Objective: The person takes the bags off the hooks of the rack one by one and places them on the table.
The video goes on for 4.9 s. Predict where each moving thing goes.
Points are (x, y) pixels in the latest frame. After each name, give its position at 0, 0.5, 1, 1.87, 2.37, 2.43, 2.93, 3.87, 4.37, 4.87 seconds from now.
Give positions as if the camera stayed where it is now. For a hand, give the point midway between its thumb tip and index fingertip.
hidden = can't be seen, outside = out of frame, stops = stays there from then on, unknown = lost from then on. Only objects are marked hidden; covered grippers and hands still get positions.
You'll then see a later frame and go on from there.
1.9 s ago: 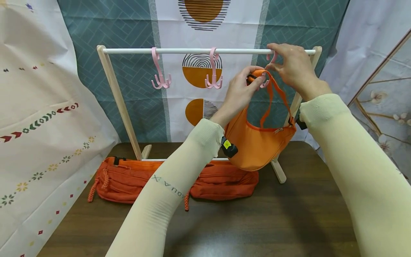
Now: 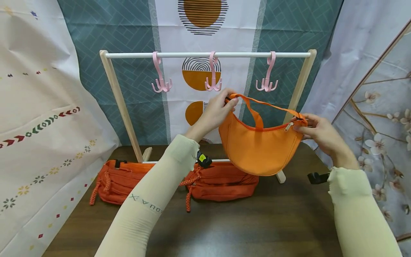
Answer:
bright orange crescent shoulder bag: (261, 148) (283, 143) (294, 151) (303, 162) (300, 173) (300, 173) (301, 179) stops
left hand: (238, 98) (235, 125) (239, 136) (252, 145) (254, 153) (254, 154) (259, 160) (257, 160) stops
right hand: (289, 125) (304, 100) (322, 105) (333, 120) (330, 136) (329, 138) (332, 144) (323, 161) (322, 162) (322, 157)

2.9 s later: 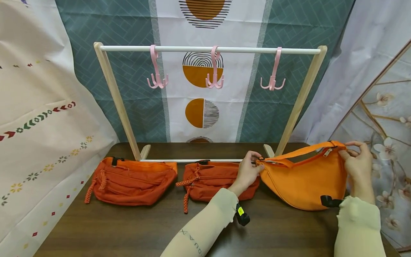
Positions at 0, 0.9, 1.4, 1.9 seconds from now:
right hand: (340, 148) (329, 164) (328, 166) (328, 160)

